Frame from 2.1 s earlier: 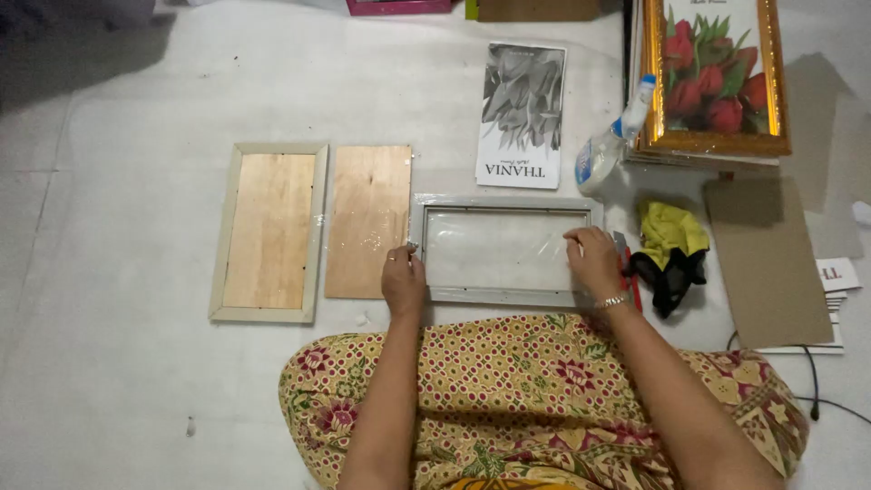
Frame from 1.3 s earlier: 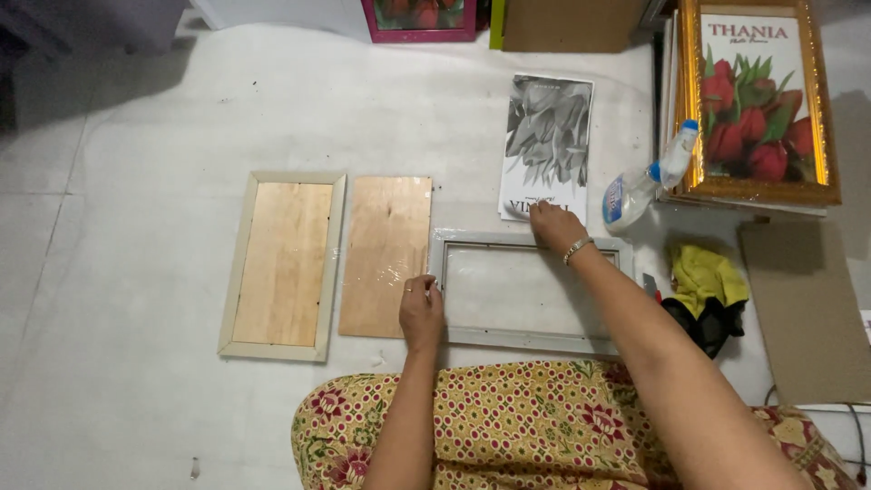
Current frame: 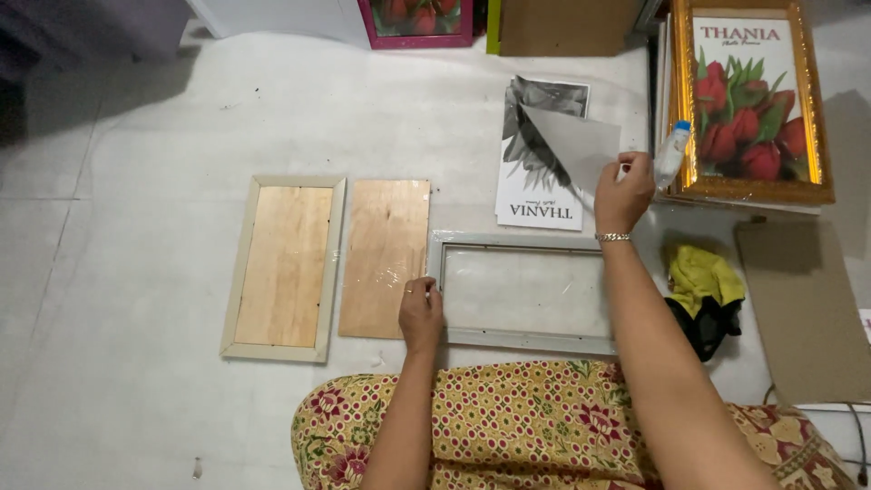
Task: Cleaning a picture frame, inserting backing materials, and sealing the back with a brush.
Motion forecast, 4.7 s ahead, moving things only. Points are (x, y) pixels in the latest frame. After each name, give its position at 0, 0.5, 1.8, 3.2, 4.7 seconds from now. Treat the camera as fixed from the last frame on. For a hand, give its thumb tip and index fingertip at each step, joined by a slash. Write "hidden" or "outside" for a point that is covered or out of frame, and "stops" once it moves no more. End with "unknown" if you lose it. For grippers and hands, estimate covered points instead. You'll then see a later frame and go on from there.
black-and-white tulip print sheet: (565, 147) (496, 218) (565, 306) (534, 284) (532, 285)
left hand: (434, 292)/(435, 284) (433, 290)/(432, 279) (459, 304)/(450, 294) (489, 309)/(475, 281) (503, 356)/(493, 314)
right hand: (617, 166)/(620, 159) (564, 237)/(561, 233) (662, 312)/(626, 296) (588, 309)/(598, 288) (575, 315)/(589, 287)

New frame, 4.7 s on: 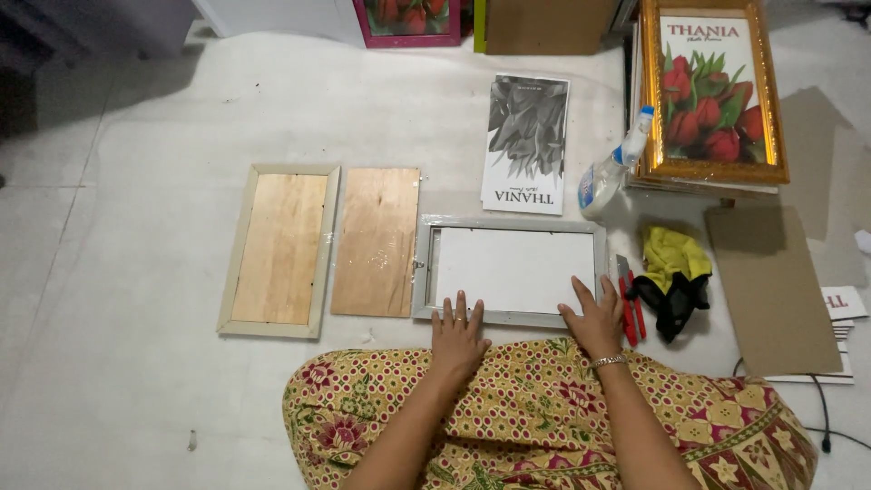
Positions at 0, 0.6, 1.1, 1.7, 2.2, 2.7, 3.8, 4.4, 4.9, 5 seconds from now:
clear plastic sheet: (374, 241) (374, 241) (374, 241) (374, 241) (372, 243) (361, 243) (511, 268) stops
left hand: (489, 341)/(480, 302) (486, 340)/(478, 303) (488, 336)/(475, 302) (358, 272)/(315, 265) (357, 277)/(351, 275) (347, 277)/(327, 276) (537, 295)/(545, 269) (514, 303)/(514, 291) (463, 305)/(452, 275) (464, 306)/(456, 276)
right hand: (560, 303)/(573, 276) (559, 302)/(566, 279) (561, 302)/(566, 279) (559, 303)/(565, 280) (559, 302)/(565, 279) (560, 302)/(566, 279) (593, 289)/(592, 276) (578, 280)/(586, 276) (604, 295)/(610, 277) (587, 290)/(585, 272)

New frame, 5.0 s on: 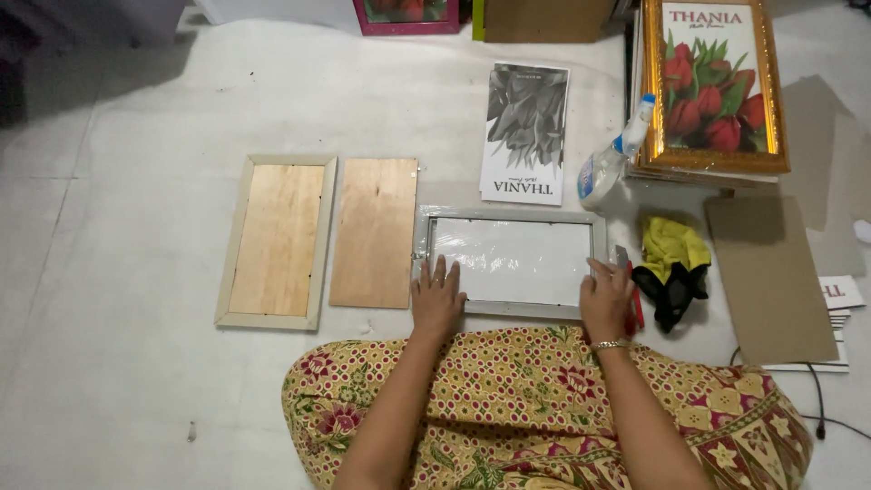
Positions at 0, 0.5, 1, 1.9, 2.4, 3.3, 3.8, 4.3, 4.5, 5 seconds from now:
plywood backing board: (374, 231) (374, 231) (374, 231) (374, 231) (376, 234) (380, 232) (362, 228) (355, 205) (423, 242) (465, 269)
left hand: (465, 295)/(456, 264) (455, 288)/(434, 258) (458, 290)/(433, 259) (358, 277)/(329, 265) (380, 280)/(333, 268) (361, 269)/(339, 273) (321, 271)/(327, 272) (287, 250)/(297, 253) (338, 248)/(347, 253) (385, 246)/(386, 242)
right hand: (587, 278)/(586, 260) (569, 279)/(572, 257) (566, 273)/(573, 248) (570, 274)/(578, 249) (569, 275)/(580, 253) (570, 276)/(582, 253) (571, 277)/(586, 252) (584, 274)/(597, 251) (581, 254)/(589, 239) (571, 262)/(563, 261)

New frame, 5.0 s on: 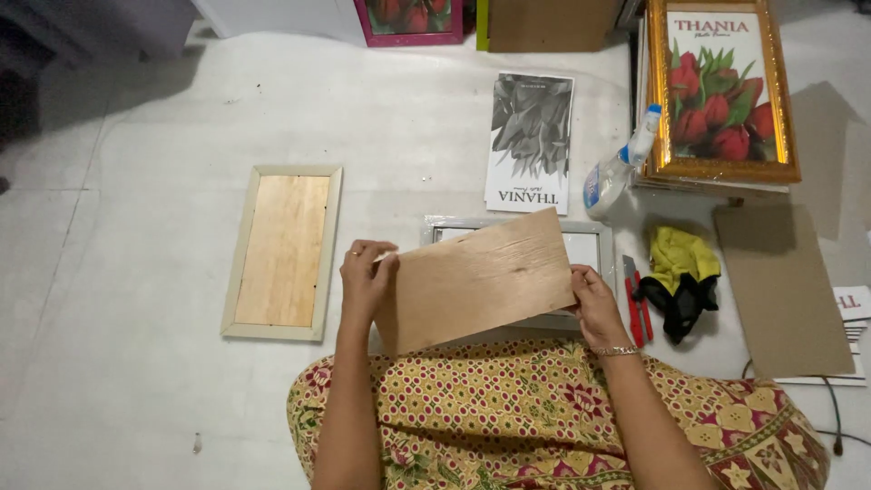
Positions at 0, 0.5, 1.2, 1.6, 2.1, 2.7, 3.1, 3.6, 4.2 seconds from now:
plywood backing board: (474, 280) (473, 262) (448, 274) (456, 272) (480, 268) (483, 265) (497, 268) (511, 272) (514, 272)
left hand: (393, 256)/(394, 252) (389, 276)/(388, 273) (371, 269)/(372, 272) (412, 284)/(372, 266) (435, 280)/(394, 255) (436, 279)/(399, 257) (450, 283)/(411, 259) (465, 288)/(426, 265) (461, 287)/(428, 265)
right hand: (580, 272)/(572, 271) (574, 276)/(567, 273) (582, 293)/(586, 262) (581, 295)/(584, 264) (581, 292)/(584, 264) stops

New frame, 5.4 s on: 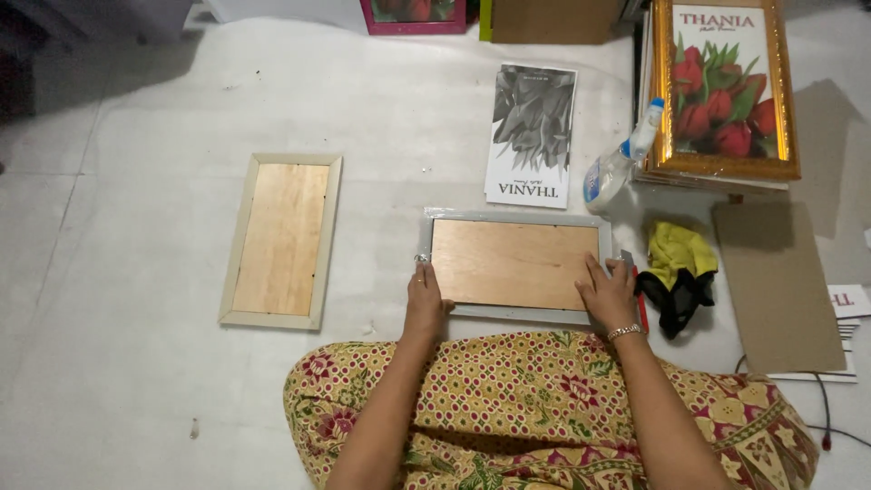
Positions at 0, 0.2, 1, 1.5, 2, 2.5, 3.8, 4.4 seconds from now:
left hand: (453, 304)/(427, 263) (454, 304)/(432, 266) (454, 304)/(436, 268) (467, 319)/(453, 289) (470, 337)/(456, 303) (463, 331)/(457, 301) (458, 321)/(458, 299) (461, 306)/(455, 289)
right hand: (577, 283)/(587, 257) (577, 281)/(587, 256) (578, 282)/(587, 256) (551, 278)/(554, 264) (462, 301)/(463, 288) (465, 301)/(464, 290) (464, 302)/(459, 289) (476, 302)/(473, 297)

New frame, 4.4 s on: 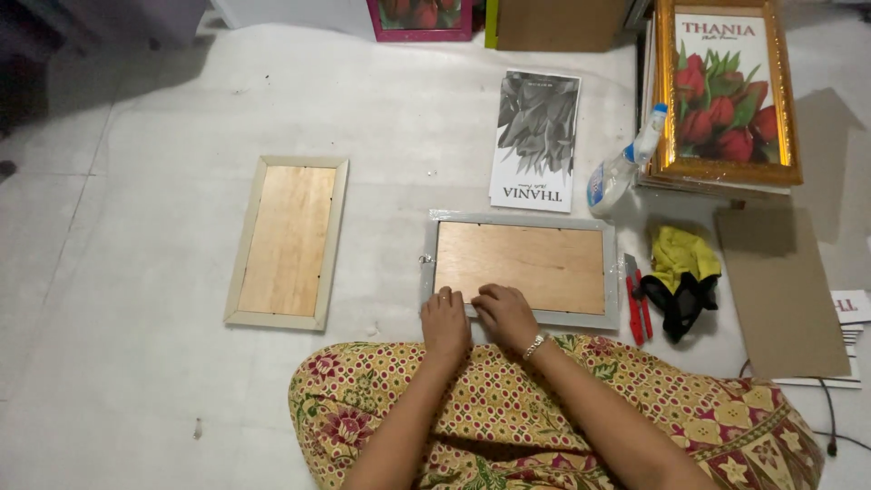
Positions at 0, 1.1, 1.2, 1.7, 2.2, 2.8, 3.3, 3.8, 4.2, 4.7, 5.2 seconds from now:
left hand: (463, 312)/(457, 296) (447, 278)/(436, 247) (439, 277)/(436, 250) (438, 275)/(424, 239) (472, 279)/(460, 275) (531, 372)/(507, 365) (532, 381)/(518, 375) (470, 291)/(468, 261) (474, 300)/(473, 261) stops
right hand: (479, 309)/(475, 304) (591, 274)/(598, 254) (591, 273)/(597, 254) (587, 277)/(593, 255) (608, 272)/(612, 256) (629, 279)/(622, 259) (578, 299)/(574, 290) (572, 294)/(571, 290) (566, 309)/(568, 302) (566, 302)/(570, 302) (565, 300)/(570, 300)

